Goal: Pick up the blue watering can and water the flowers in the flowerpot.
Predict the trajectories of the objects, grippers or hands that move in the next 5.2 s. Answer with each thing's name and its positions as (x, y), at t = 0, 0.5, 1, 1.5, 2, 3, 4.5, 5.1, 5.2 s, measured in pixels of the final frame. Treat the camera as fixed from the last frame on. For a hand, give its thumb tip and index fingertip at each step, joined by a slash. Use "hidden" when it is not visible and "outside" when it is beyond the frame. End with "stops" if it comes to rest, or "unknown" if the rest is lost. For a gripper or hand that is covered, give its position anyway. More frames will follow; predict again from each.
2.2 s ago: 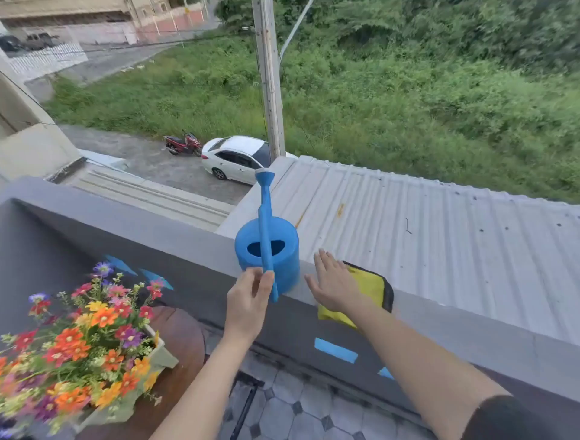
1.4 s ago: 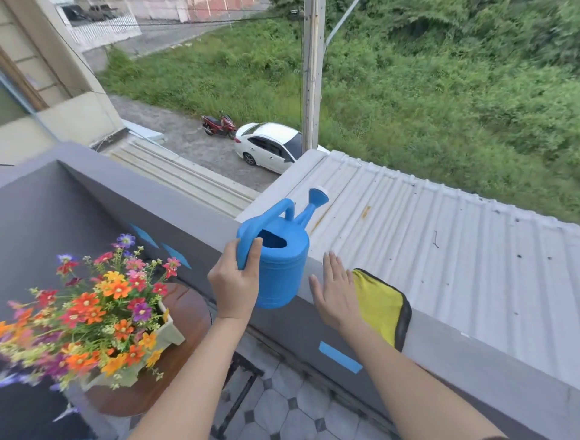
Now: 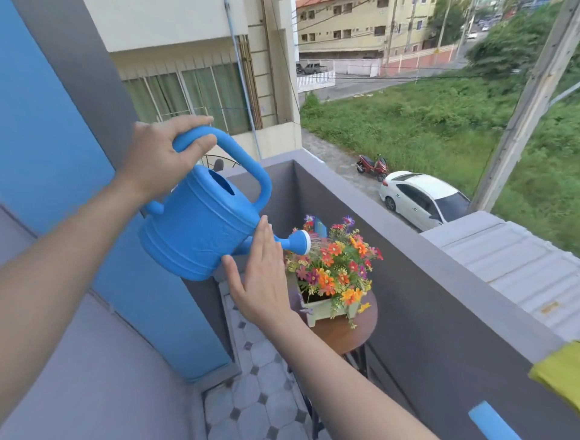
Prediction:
blue watering can: (201, 222) (179, 209) (185, 219) (170, 222) (200, 232) (205, 237) (211, 215) (206, 183) (203, 195)
left hand: (211, 132)/(211, 118) (199, 112)/(199, 108) (210, 119)/(215, 116) (205, 126)/(208, 124) (223, 139)/(201, 163) (251, 133)/(225, 155) (247, 94)/(227, 122) (225, 66)/(198, 93) (230, 82)/(201, 107)
right hand: (228, 255)/(262, 218) (208, 242)/(246, 208) (212, 263)/(253, 222) (199, 265)/(242, 224) (223, 262)/(265, 226) (231, 283)/(272, 238) (233, 253)/(276, 211) (220, 204)/(260, 181) (219, 221)/(262, 197)

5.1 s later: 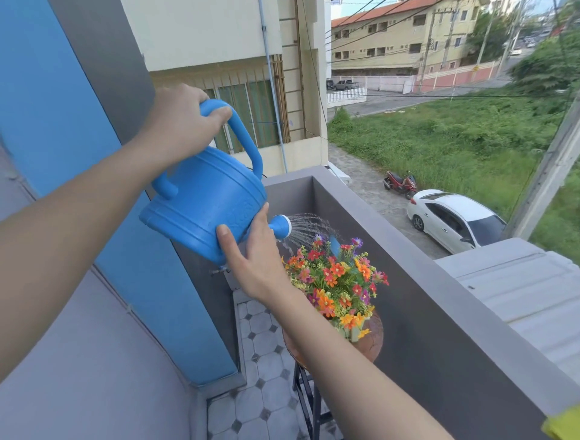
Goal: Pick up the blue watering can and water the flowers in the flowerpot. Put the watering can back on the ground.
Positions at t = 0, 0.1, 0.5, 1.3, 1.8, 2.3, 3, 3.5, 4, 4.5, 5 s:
blue watering can: (207, 204) (202, 216) (216, 218) (206, 256) (208, 269) (211, 238) (238, 269) (222, 303) (199, 372) (232, 425) (238, 436)
left hand: (229, 104)/(205, 125) (232, 117)/(207, 137) (242, 112)/(216, 134) (227, 155)/(207, 178) (250, 166)/(235, 184) (236, 135)/(214, 154) (213, 192)/(209, 212) (181, 279)/(179, 305) (185, 395)/(186, 406) (227, 433)/outside outside
right hand: (215, 225)/(260, 203) (213, 241)/(260, 218) (221, 246)/(282, 218) (203, 301)/(256, 244) (210, 323)/(266, 262) (233, 282)/(269, 230) (258, 292)/(283, 250) (228, 318)/(259, 280) (212, 384)/(226, 357) (240, 424)/(245, 407) (246, 439)/(249, 420)

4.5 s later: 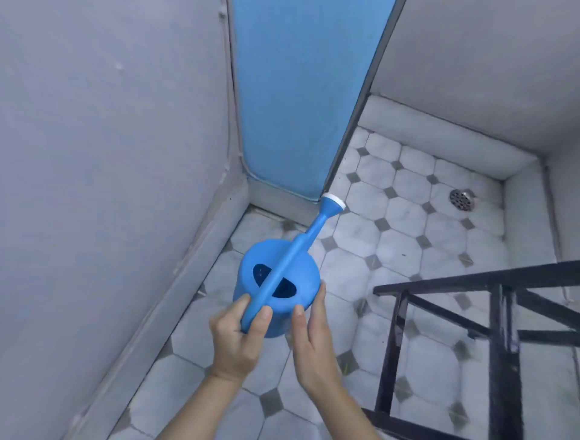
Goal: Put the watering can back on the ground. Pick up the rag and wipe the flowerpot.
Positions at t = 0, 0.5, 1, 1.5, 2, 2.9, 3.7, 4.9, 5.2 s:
blue watering can: (278, 283) (270, 292) (278, 298) stops
left hand: (264, 297)/(252, 324) (258, 319)/(256, 330) (226, 313)/(227, 298) unknown
right hand: (297, 299)/(317, 271) (279, 309)/(298, 284) (295, 295)/(328, 253) unknown

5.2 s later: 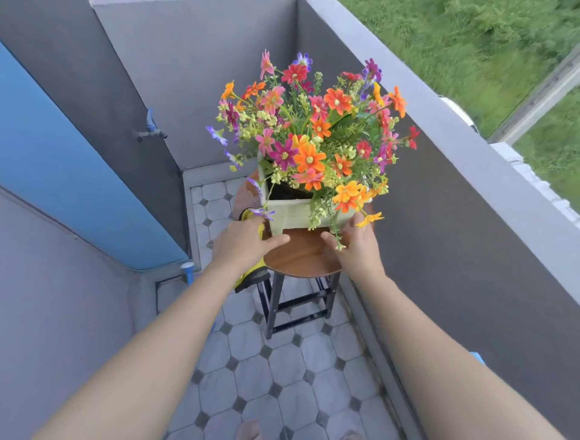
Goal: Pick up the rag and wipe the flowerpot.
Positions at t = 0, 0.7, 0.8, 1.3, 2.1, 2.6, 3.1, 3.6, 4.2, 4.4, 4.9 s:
pale flowerpot with colorful flowers: (310, 174) (313, 158) (314, 134) hidden hidden hidden hidden hidden hidden hidden hidden
yellow rag with black trim: (253, 268) (263, 243) (257, 220) hidden hidden hidden hidden hidden hidden hidden hidden
left hand: (290, 233)/(269, 225) (283, 209)/(267, 199) (283, 190)/(267, 179) unknown
right hand: (326, 235)/(343, 224) (334, 209)/(347, 205) (338, 189)/(351, 186) unknown

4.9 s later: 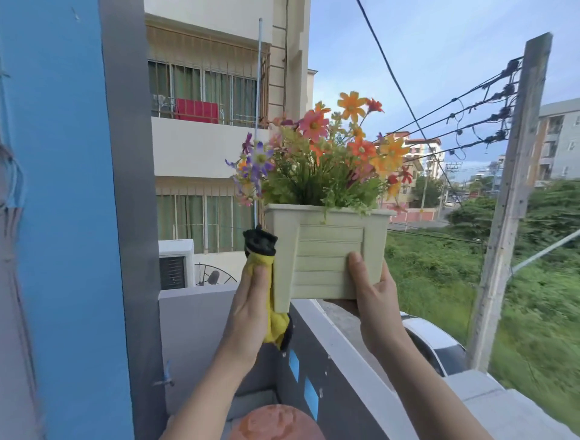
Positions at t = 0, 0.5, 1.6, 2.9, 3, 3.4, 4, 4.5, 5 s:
pale flowerpot with colorful flowers: (324, 229) (319, 236) (305, 243) (318, 235) (316, 237) (314, 240) (324, 227) (328, 241) (326, 247)
yellow rag with black trim: (266, 286) (245, 275) (250, 269) (272, 214) (269, 216) (261, 215) (271, 280) (287, 262) (277, 242)
left hand: (268, 257)/(273, 243) (253, 233)/(266, 237) (262, 253)/(262, 252) (282, 222)/(282, 212) (293, 221)/(292, 210) (288, 224)/(288, 214) (278, 286)/(278, 270) (278, 275)/(279, 250) (278, 252)/(277, 223)
right hand: (351, 253)/(353, 242) (366, 260)/(345, 255) (315, 262)/(325, 247) (327, 256)/(332, 242) (319, 253)/(333, 238) (320, 258)/(336, 241) (342, 257)/(344, 240) (358, 258)/(343, 257) (361, 275)/(334, 267)

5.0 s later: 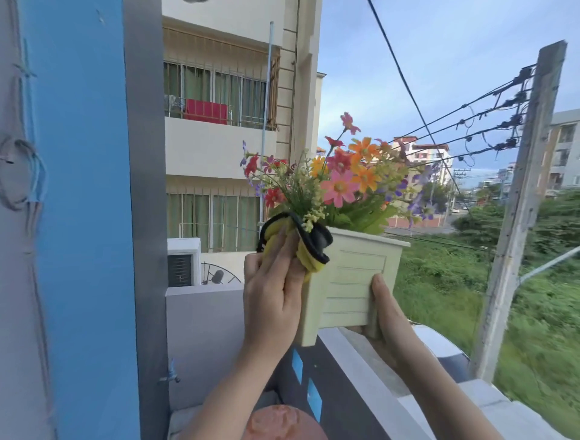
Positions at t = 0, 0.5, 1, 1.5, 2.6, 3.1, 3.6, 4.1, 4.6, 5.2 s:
pale flowerpot with colorful flowers: (340, 249) (333, 254) (326, 262) (278, 228) (304, 234) (345, 233) (368, 233) (372, 248) (369, 254) (347, 240)
yellow rag with black trim: (295, 242) (271, 232) (246, 308) (224, 298) (253, 286) (305, 268) (330, 252) (303, 237) (302, 272) (310, 316)
left hand: (296, 252)/(295, 224) (268, 236)/(269, 220) (275, 264)/(274, 260) (234, 247)/(233, 260) (262, 293)/(262, 274) (308, 289)/(312, 265) (323, 257)/(317, 253) (297, 249)/(297, 242) (293, 252)/(300, 270) (310, 249)/(307, 251)
right hand: (376, 278)/(346, 269) (374, 284)/(342, 274) (382, 272)/(342, 274) (340, 283)/(331, 263) (318, 262)/(336, 247) (362, 261)/(375, 242) (394, 263)/(380, 253) (413, 278)/(378, 265) (412, 281)/(377, 273) (400, 263)/(378, 261)

